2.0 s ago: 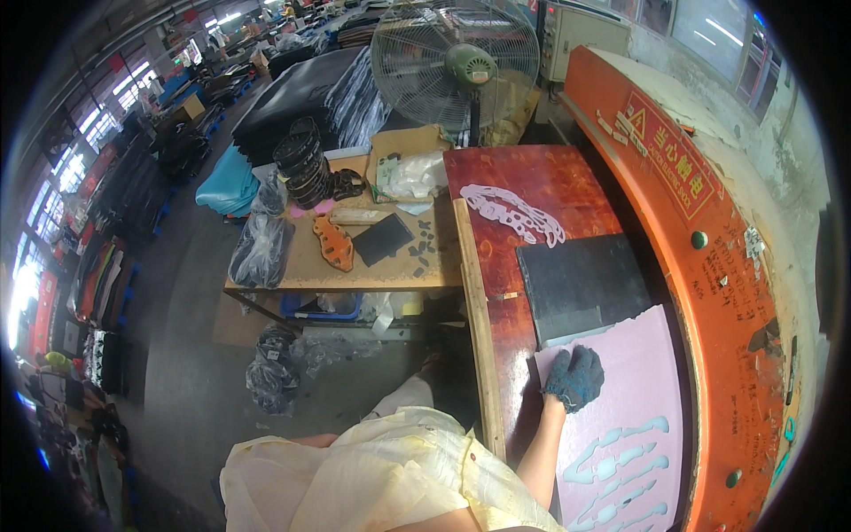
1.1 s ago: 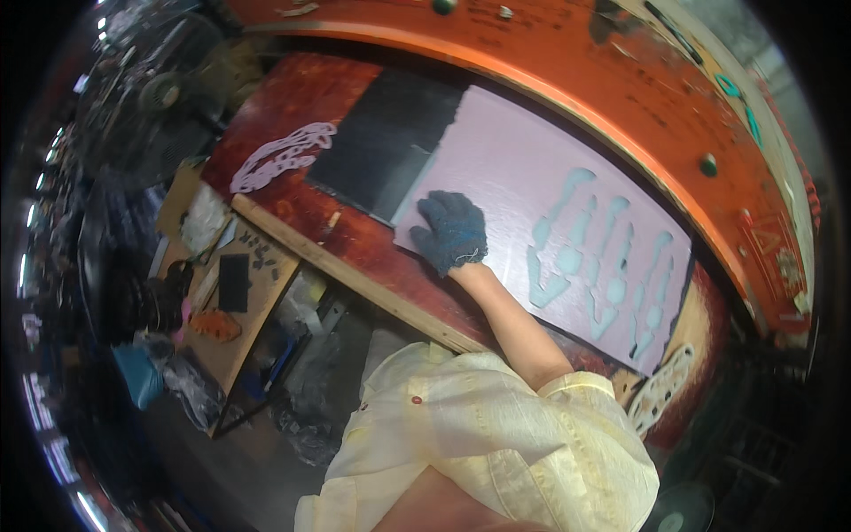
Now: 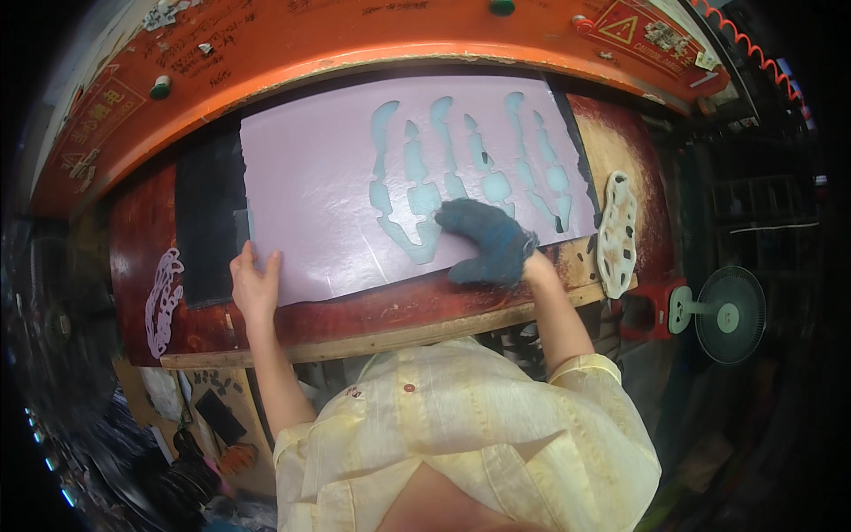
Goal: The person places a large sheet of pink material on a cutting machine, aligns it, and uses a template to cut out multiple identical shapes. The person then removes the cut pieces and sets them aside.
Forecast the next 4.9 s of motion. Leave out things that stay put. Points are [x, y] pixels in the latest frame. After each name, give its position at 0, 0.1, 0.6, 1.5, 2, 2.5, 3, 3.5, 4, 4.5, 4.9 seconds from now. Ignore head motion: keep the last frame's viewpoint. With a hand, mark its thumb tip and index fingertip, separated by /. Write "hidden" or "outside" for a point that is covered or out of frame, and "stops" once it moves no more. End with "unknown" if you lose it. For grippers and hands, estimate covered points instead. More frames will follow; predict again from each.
large pink sheet: [406, 184] [409, 181] [416, 157] [420, 171] [416, 170] [432, 163] [426, 154] stops
cream sole-shaped cutting die: [617, 234] [617, 234] [617, 234] [617, 234] [617, 234] [617, 234] [614, 204] [592, 208] [347, 134] [360, 141] [356, 160]
red wooden sliding table: [392, 306] [392, 306] [392, 306] [392, 306] [392, 306] [392, 306] [392, 306] [392, 306] [392, 306] [336, 274] [363, 259]
left hand: [269, 254]/[245, 243] [258, 246]/[240, 238] [217, 174]/[228, 161] [233, 194]/[246, 185] [266, 226]/[250, 212] [291, 211]/[272, 197] [296, 209]/[275, 196] [299, 306]/[287, 292] [317, 311]/[311, 300] [310, 298]/[309, 289] [307, 293]/[305, 285]
right hand: [454, 253]/[447, 208] [463, 218]/[468, 183] [502, 257]/[496, 263] [556, 246]/[554, 233] [505, 242]/[513, 246] [555, 238]/[565, 233] [593, 234]/[627, 211] [595, 222]/[592, 198] [340, 179]/[372, 126] [375, 133]/[400, 110] [510, 151]/[500, 151]

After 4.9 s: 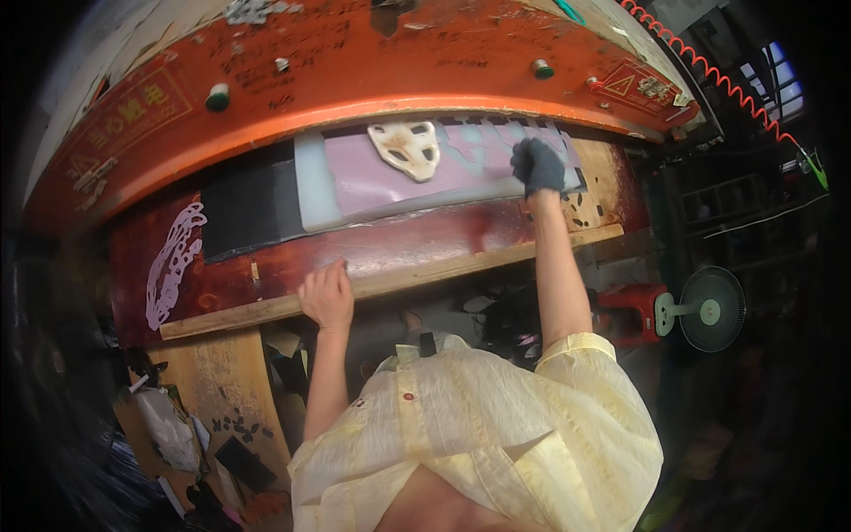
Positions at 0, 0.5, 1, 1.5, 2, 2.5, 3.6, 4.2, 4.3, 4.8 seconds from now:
large pink sheet: [459, 162] [459, 162] [459, 162] [459, 162] [459, 162] [459, 162] [452, 222] [439, 206] stops
cream sole-shaped cutting die: [404, 144] [404, 144] [404, 144] [404, 144] [404, 144] [404, 144] [437, 182] [451, 190] [453, 191] [532, 192]
red wooden sliding table: [399, 239] [392, 210] [389, 212] [391, 232] [404, 310] [424, 342] [410, 290] stops
perforated pink cut piece: hidden hidden hidden hidden hidden hidden [443, 205] [438, 196] [437, 199] [412, 219]
left hand: [342, 268]/[341, 258] [360, 272]/[341, 255] [355, 262]/[336, 245] [357, 276]/[341, 262] [354, 347]/[348, 349] [368, 383]/[367, 381] [409, 305]/[401, 275] [485, 243]/[464, 257] [479, 245]/[459, 261] [457, 264]/[456, 278]
right hand: [529, 136]/[521, 139] [508, 234]/[506, 233] [465, 322]/[464, 321] [487, 294]/[482, 296] [466, 266]/[477, 258] [477, 277]/[484, 270] [448, 186]/[439, 168] [471, 198]/[449, 184] [472, 202]/[450, 184] [536, 205]/[533, 186]

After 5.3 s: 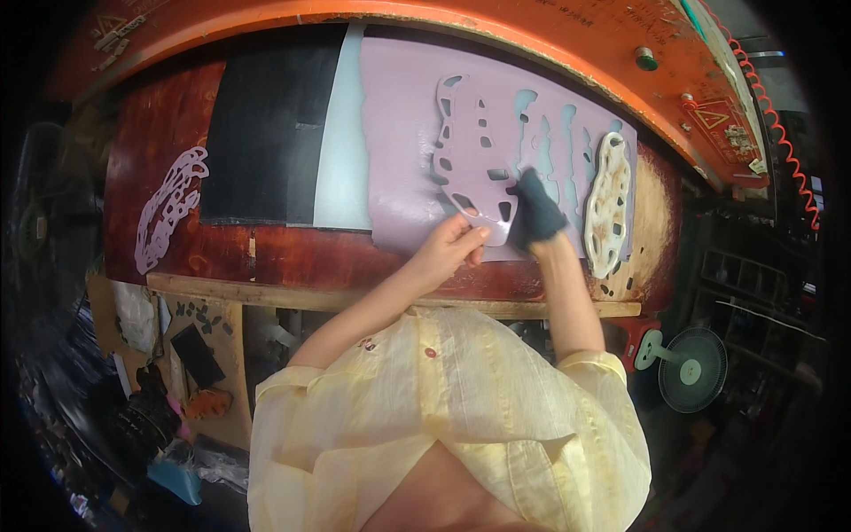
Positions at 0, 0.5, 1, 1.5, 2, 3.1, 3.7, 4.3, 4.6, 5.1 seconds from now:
large pink sheet: [512, 153] [514, 124] [504, 133] [503, 127] [502, 127] [490, 154] [472, 163] [476, 148] [470, 166] [466, 161]
perforated pink cut piece: [472, 160] [461, 157] [455, 171] [439, 172] [463, 175] [452, 192] [438, 199] stops
left hand: [486, 229]/[493, 229] [448, 208]/[456, 206] [423, 197]/[439, 202] [426, 128]/[452, 145] [459, 104]/[467, 119] [456, 125]/[457, 139] [458, 120]/[440, 135] [459, 126]/[444, 135] [462, 120]/[452, 136] [460, 127]/[448, 140]
right hand: [521, 163]/[497, 175] [496, 140]/[486, 135] [517, 120]/[503, 119] [457, 129]/[460, 121] [484, 153]/[492, 150] [461, 146]/[462, 151] [450, 186]/[448, 174] [445, 159]/[461, 164] [446, 174]/[455, 170] [436, 172]/[457, 167]

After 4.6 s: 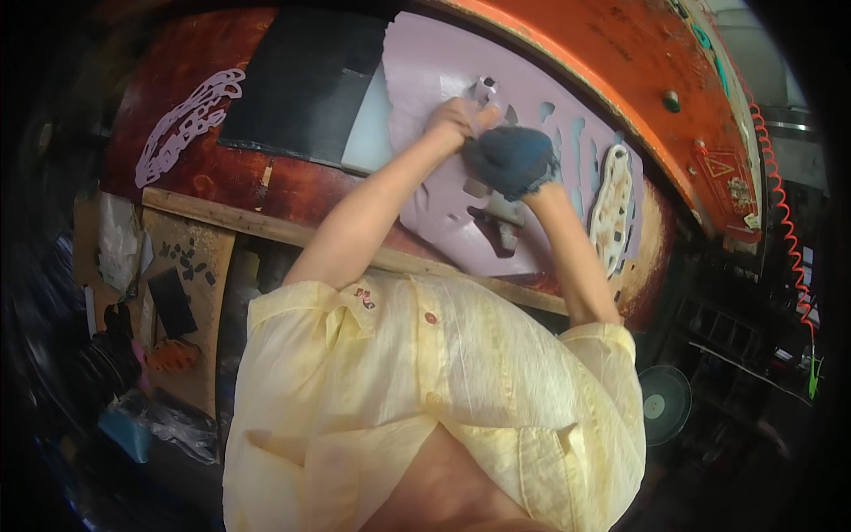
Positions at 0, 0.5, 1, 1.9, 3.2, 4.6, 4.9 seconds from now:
large pink sheet: [512, 144] [507, 140] [513, 142] [505, 150] [499, 169] [519, 167] [503, 159]
perforated pink cut piece: [459, 180] [456, 184] [477, 183] [459, 203] [604, 262] [537, 207] [553, 198]
left hand: [498, 112]/[482, 126] [493, 119]/[476, 129] [481, 113]/[472, 133] [469, 141]/[475, 140] [487, 170]/[482, 164] [533, 188]/[530, 179] [536, 189]/[533, 183]
right hand: [476, 154]/[483, 153] [466, 150]/[485, 152] [494, 162]/[493, 155] [525, 150]/[515, 170] [763, 333]/[733, 346] [530, 168]/[530, 158] [557, 156]/[542, 144]

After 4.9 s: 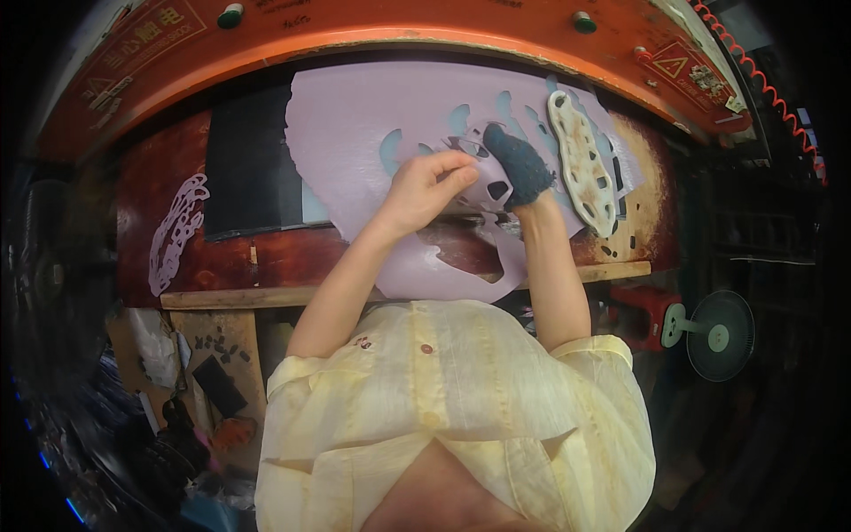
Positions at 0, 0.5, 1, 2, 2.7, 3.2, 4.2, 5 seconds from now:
large pink sheet: [445, 160] [445, 160] [445, 160] [453, 173] [478, 184] [459, 187] [451, 177] [456, 182]
cream sole-shaped cutting die: [582, 161] [582, 161] [580, 154] [575, 150] [672, 222] [618, 183] [405, 90] [481, 119]
perforated pink cut piece: [481, 176] [481, 175] [462, 260] stops
left hand: [473, 175]/[473, 169] [470, 194]/[467, 184] [328, 280]/[338, 270] [509, 291]/[523, 238] [495, 328]/[503, 320] [351, 201]/[330, 178] [319, 212]/[299, 200] [300, 188]/[286, 182]
right hand: [487, 133]/[471, 129] [482, 165]/[483, 149] [576, 170]/[605, 157] [563, 189]/[594, 147] [658, 256]/[658, 226] [633, 209]/[621, 168] [366, 139]/[397, 92] [635, 181]/[644, 193]

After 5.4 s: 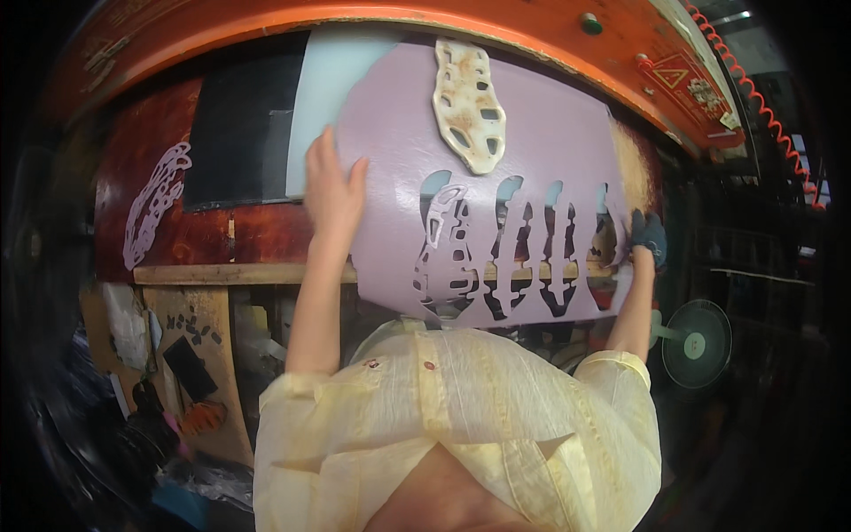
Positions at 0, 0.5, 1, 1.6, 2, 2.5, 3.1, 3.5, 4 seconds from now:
large pink sheet: [485, 180] [483, 186] [483, 186] [483, 186] [483, 186] [483, 186] [483, 186] [483, 186] [468, 262]
cream sole-shaped cutting die: [468, 106] [468, 106] [468, 106] [468, 106] [468, 106] [468, 106] [504, 151] [504, 208] [547, 224]
red wooden sliding table: [293, 237] [324, 229] [327, 237] [316, 240] [316, 235] [321, 320] [342, 419] [333, 428] [333, 428]
left hand: [356, 159]/[331, 137] [344, 251]/[344, 249] [354, 264]/[339, 246] [345, 256]/[324, 236] [346, 244]/[321, 226] [354, 319]/[338, 306] [382, 393]/[369, 389] [377, 403]/[364, 396] [354, 383]/[342, 383]
right hand: [637, 211]/[650, 215] [556, 179]/[562, 171] [586, 168]/[586, 165] [480, 315]/[480, 312] [471, 321]/[469, 316] [515, 277]/[518, 257] [447, 299]/[498, 244] [477, 346]/[500, 292] [553, 343]/[542, 299]

